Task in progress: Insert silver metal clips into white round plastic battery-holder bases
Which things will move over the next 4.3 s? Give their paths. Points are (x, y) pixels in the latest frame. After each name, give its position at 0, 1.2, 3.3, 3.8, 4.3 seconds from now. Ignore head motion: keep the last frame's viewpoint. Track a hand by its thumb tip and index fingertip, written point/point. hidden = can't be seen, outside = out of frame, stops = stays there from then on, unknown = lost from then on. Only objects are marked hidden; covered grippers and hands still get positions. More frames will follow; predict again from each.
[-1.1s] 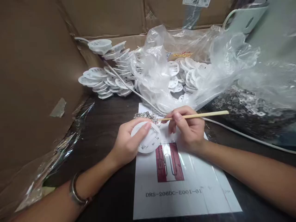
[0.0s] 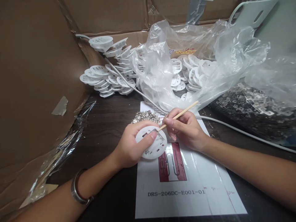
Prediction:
white round plastic battery-holder base: (151, 142) (151, 139) (149, 134) stops
thin wooden stick: (178, 116) (179, 115) hidden hidden (259, 76)
left hand: (157, 133)/(161, 134) (162, 132)/(160, 130) (149, 119)/(155, 124) (148, 120)/(155, 120) (148, 118)/(154, 122)

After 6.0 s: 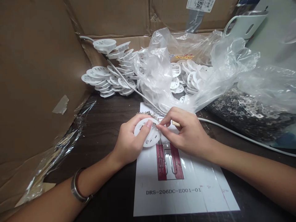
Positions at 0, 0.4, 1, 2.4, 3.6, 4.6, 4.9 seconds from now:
thin wooden stick: (177, 125) (179, 119) (176, 119) (187, 121) (186, 122) (183, 121) (183, 123)
small silver metal clip: (155, 125) (155, 127) (156, 132) (155, 125) (154, 123) stops
left hand: (152, 122)/(154, 123) (154, 127)/(153, 124) (154, 129)/(154, 128) (152, 125)/(152, 124) (152, 123)/(151, 121) stops
right hand: (159, 126)/(163, 128) (156, 127)/(162, 126) (155, 138)/(162, 130) (165, 122)/(167, 124) (163, 122)/(161, 123) (162, 121)/(159, 124) (161, 123)/(158, 124)

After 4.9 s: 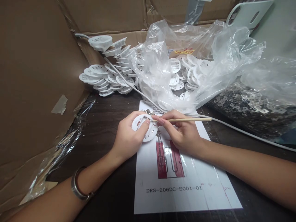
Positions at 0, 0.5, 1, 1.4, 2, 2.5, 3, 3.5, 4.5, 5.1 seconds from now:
white round plastic battery-holder base: (144, 128) (145, 128) (146, 129) (148, 132) stops
left hand: (150, 120)/(150, 119) (150, 121)/(150, 121) (151, 122)/(151, 121) (154, 125)/(156, 120) (154, 125)/(156, 123) (152, 123)/(157, 122) (154, 126)/(157, 124) (155, 125)/(158, 120) stops

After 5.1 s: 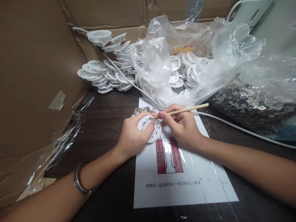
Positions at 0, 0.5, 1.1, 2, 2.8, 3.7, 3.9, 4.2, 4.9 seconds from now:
white round plastic battery-holder base: (149, 129) (148, 129) (148, 129) (149, 128) (149, 129) (147, 129) (146, 126) (147, 126) (152, 118)
thin wooden stick: (180, 111) (180, 113) (181, 114) (182, 116) (182, 115) (185, 119) (189, 115) (186, 116) (184, 123)
left hand: (153, 123)/(157, 118) (152, 122)/(157, 118) (154, 122)/(158, 119) (155, 121)/(159, 118) (155, 122)/(158, 118) (152, 120)/(156, 117) (151, 118)/(153, 117) (152, 119)/(153, 116) (157, 122)/(149, 98)
right hand: (159, 114)/(157, 122) (157, 116)/(156, 123) (158, 118)/(154, 123) (159, 117)/(154, 120) (160, 117)/(157, 123) (160, 120)/(157, 122) (163, 118)/(158, 120) (161, 119)/(155, 117) (162, 118)/(161, 114)

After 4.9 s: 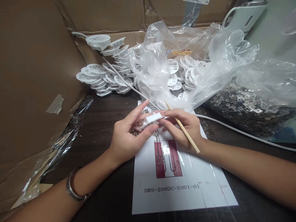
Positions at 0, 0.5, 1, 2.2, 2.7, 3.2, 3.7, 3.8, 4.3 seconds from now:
white round plastic battery-holder base: (151, 121) (149, 123) (150, 124) (145, 118) (146, 119) (143, 118) (147, 122) stops
thin wooden stick: (182, 127) (182, 131) (176, 130) (163, 117) (163, 117) (162, 118) (164, 127) stops
left hand: (155, 126)/(148, 102) (156, 129)/(154, 111) (161, 134)/(154, 110) (156, 129)/(146, 103) (160, 132)/(145, 104) (155, 128)/(144, 103) (160, 133)/(151, 108) (160, 134)/(151, 108) (159, 133)/(152, 111)
right hand: (160, 122)/(159, 118) (164, 125)/(159, 115) (163, 127)/(157, 121) (166, 117)/(158, 103) (166, 115)/(159, 104) (164, 123)/(156, 108) (161, 131)/(166, 126) (161, 131)/(168, 127) (160, 131)/(168, 128)

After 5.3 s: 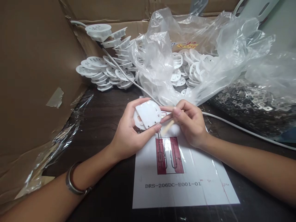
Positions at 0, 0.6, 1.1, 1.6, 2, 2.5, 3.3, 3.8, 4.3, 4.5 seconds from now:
white round plastic battery-holder base: (148, 115) (151, 123) (143, 112) (146, 114) (148, 115) (149, 114) (155, 127) stops
thin wooden stick: (175, 119) (181, 121) (178, 118) (171, 115) (172, 114) (183, 122) (174, 133) (176, 135) (174, 133) (172, 131)
left hand: (159, 126)/(150, 100) (164, 138)/(155, 109) (157, 121)/(146, 98) (158, 124)/(149, 99) (159, 127)/(153, 101) (162, 129)/(152, 101) (148, 119)/(154, 107) (149, 118)/(157, 114) (152, 117)/(156, 113) (154, 119)/(158, 114)
right hand: (171, 110)/(173, 119) (164, 124)/(157, 121) (172, 116)/(172, 92) (165, 116)/(163, 103) (163, 116)/(162, 106) (178, 101)/(184, 121) (162, 118)/(170, 129) (161, 118)/(173, 131) stops

